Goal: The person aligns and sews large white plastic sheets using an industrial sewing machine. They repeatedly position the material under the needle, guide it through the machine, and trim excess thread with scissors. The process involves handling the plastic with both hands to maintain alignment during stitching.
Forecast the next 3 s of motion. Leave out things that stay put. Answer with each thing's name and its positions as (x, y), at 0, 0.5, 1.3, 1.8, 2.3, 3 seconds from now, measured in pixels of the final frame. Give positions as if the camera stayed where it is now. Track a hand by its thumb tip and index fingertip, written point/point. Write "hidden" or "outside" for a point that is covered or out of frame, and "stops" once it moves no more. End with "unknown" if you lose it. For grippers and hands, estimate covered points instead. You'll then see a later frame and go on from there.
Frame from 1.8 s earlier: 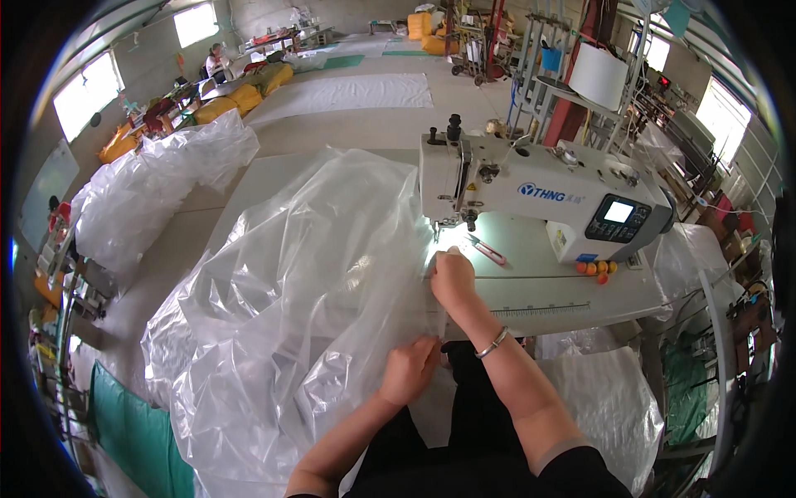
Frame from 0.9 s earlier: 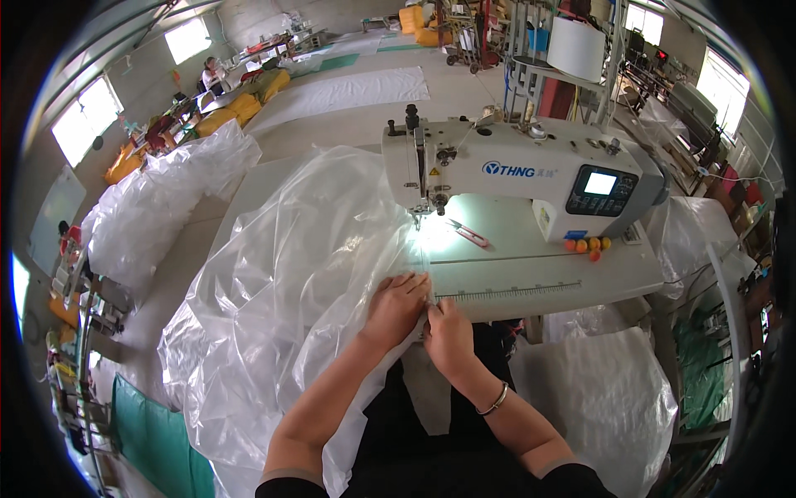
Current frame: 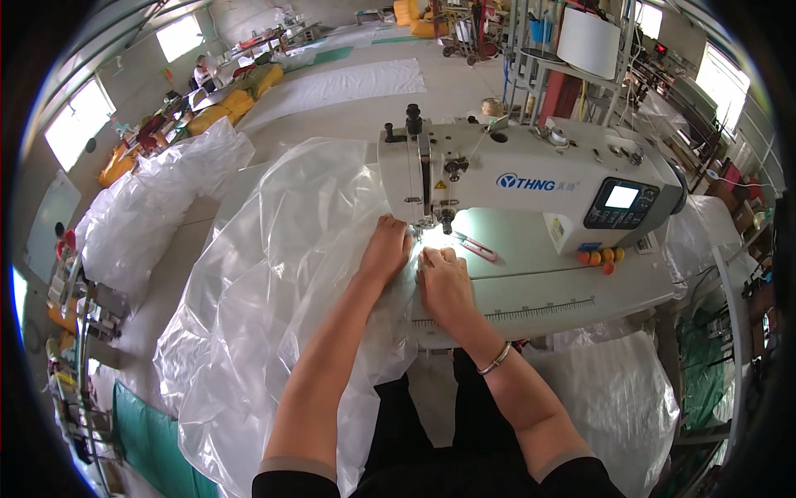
large translucent white plastic sheet: (286, 299) (285, 302) (293, 301) (295, 301) (294, 316) (297, 366)
left hand: (406, 238)/(406, 225) (406, 234)/(406, 222) (315, 237)/(320, 218) (316, 245)/(321, 223) (291, 281)/(295, 248) (321, 407)/(325, 397)
right hand: (422, 274)/(423, 262) (423, 270)/(423, 256) (420, 260)/(432, 259) (429, 252)/(436, 254) (419, 257)/(427, 260) (451, 273)/(462, 275)

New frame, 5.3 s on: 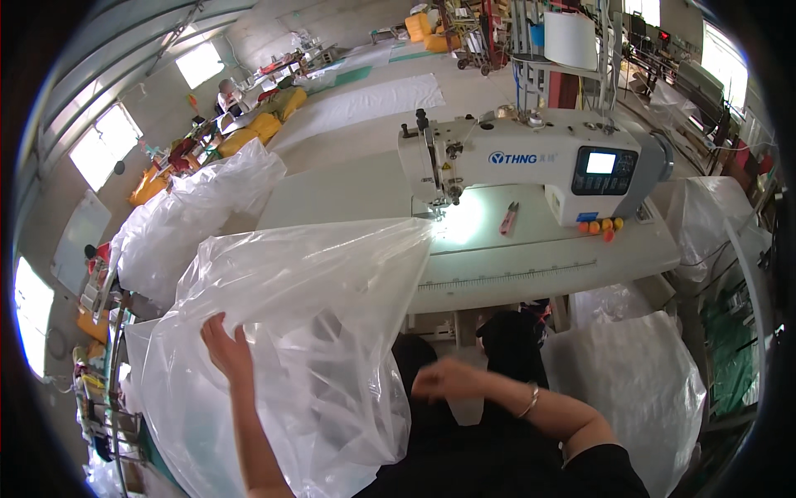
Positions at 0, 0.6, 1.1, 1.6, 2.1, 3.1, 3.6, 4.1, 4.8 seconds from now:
large translucent white plastic sheet: (292, 349) (313, 341) (324, 348) (320, 368) (341, 368) (356, 367) (359, 349) (354, 343) (337, 348)
left hand: (245, 336)/(238, 326) (383, 362)/(383, 351) (488, 407)/(500, 389) (349, 404)/(339, 395) (311, 425)/(320, 427) (469, 393)/(464, 376) (480, 389)/(477, 386) (441, 249)/(439, 234) (439, 239)/(442, 234)
right hand: (419, 390)/(419, 387) (448, 226)/(449, 229) (451, 217)/(456, 218) (458, 416)/(456, 408) (404, 386)/(385, 377) (487, 380)/(495, 368) (476, 352)/(462, 350) (476, 349)/(467, 344) (451, 219)/(457, 227)

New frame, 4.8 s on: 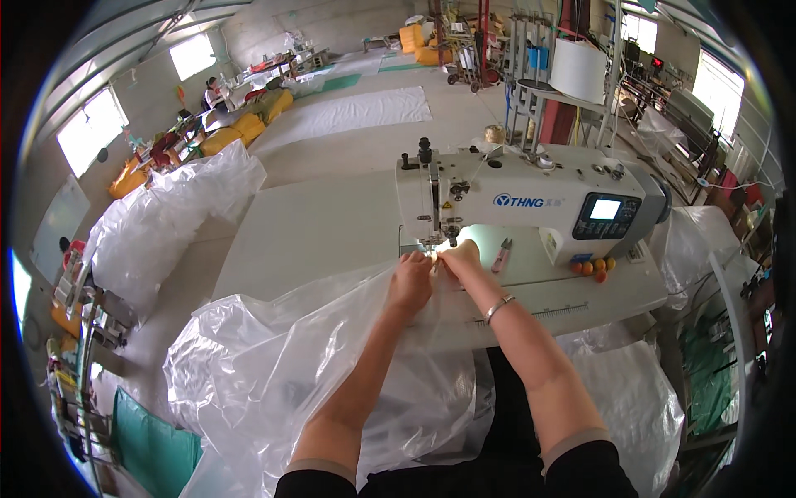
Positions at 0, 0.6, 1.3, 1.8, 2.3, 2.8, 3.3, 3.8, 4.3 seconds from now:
right hand: (440, 250)/(446, 258) (440, 263)/(440, 262) (442, 262)/(442, 260) (445, 271)/(445, 266) (441, 277)/(446, 266) (438, 278)/(436, 268) (454, 313)/(455, 300) (445, 295)/(453, 289) (444, 317)/(443, 303)

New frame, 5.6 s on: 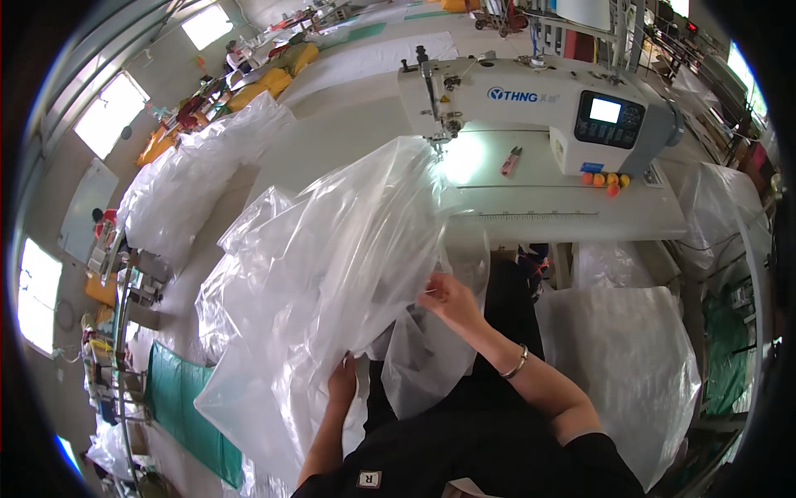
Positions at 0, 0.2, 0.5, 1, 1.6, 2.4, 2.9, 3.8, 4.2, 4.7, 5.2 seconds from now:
large translucent white plastic sheet: (330, 293) (326, 310) (329, 335) (326, 334) (319, 341) (308, 312) (314, 293) (327, 236) (329, 231) (319, 239) (314, 262)
left hand: (355, 360)/(350, 356) (333, 389)/(335, 388) (348, 393)/(340, 377) (390, 378)/(399, 363) (410, 376)/(418, 370) (423, 397)/(421, 394) (425, 383)/(431, 369) (303, 244)/(305, 244) (310, 218)/(299, 208) (356, 301)/(338, 290) (302, 363)/(311, 364)
right hand: (422, 293)/(426, 280) (389, 325)/(383, 315) (375, 440)/(361, 426) (494, 302)/(510, 289) (414, 408)/(425, 402) (438, 264)/(442, 262) (453, 266)/(456, 249) (447, 211)/(448, 207) (439, 182)/(446, 176) (453, 250)/(466, 221) (415, 284)/(407, 274)

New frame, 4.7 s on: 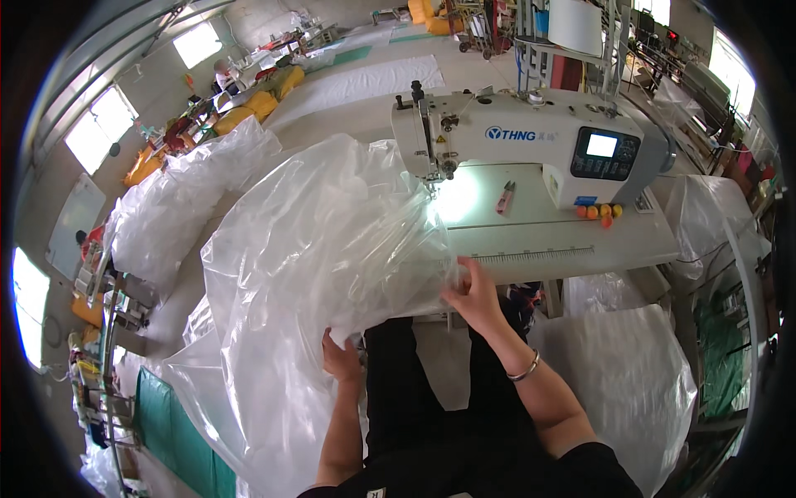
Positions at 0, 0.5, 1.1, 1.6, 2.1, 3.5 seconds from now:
large translucent white plastic sheet: (311, 280) (308, 309) (320, 305) (318, 306) (312, 301) (306, 276)
left hand: (350, 340)/(330, 330) (300, 409)/(309, 410) (437, 350)/(429, 327) (431, 350)/(434, 335) (412, 330)/(414, 328) (433, 286)/(434, 281)
right hand: (449, 292)/(461, 261) (413, 330)/(404, 318) (425, 392)/(429, 383) (450, 341)/(455, 333) (447, 312)/(441, 297) (438, 235)/(441, 228)

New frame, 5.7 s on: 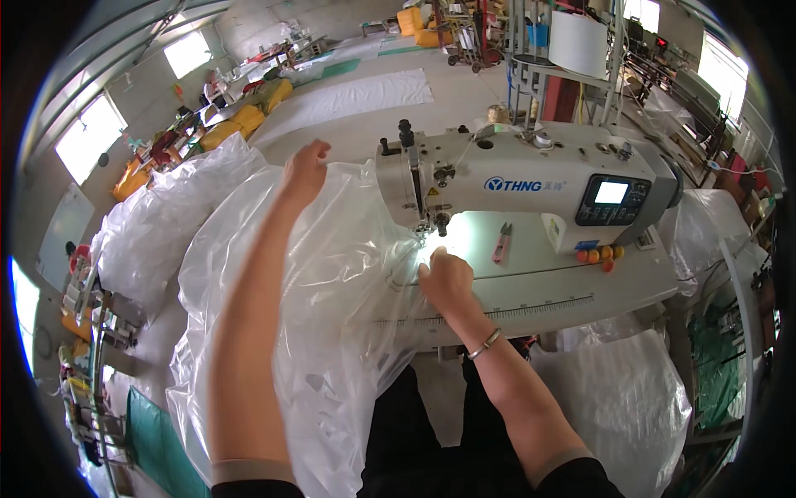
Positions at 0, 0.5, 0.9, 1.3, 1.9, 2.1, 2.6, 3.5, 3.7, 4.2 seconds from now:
large translucent white plastic sheet: (305, 317) (296, 354) (301, 375) (290, 375) (242, 384) (235, 373) (244, 365) (282, 373) (286, 379) (289, 391)
left hand: (320, 160)/(326, 148) (258, 394)/(255, 366) (295, 442)/(297, 418) (223, 448)/(221, 426) (356, 477)/(359, 464) (235, 439)/(232, 430) (200, 397)/(196, 394) (317, 407)/(318, 400) (370, 447)/(370, 439) (359, 440)/(356, 420)
right hand: (428, 265)/(437, 261) (443, 248)/(451, 245) (437, 362)/(444, 354) (369, 424)/(356, 405) (314, 413)/(317, 374) (358, 373)/(362, 346) outside/(357, 489) (429, 421)/(440, 410) (434, 385)/(443, 358) (398, 386)/(391, 379)

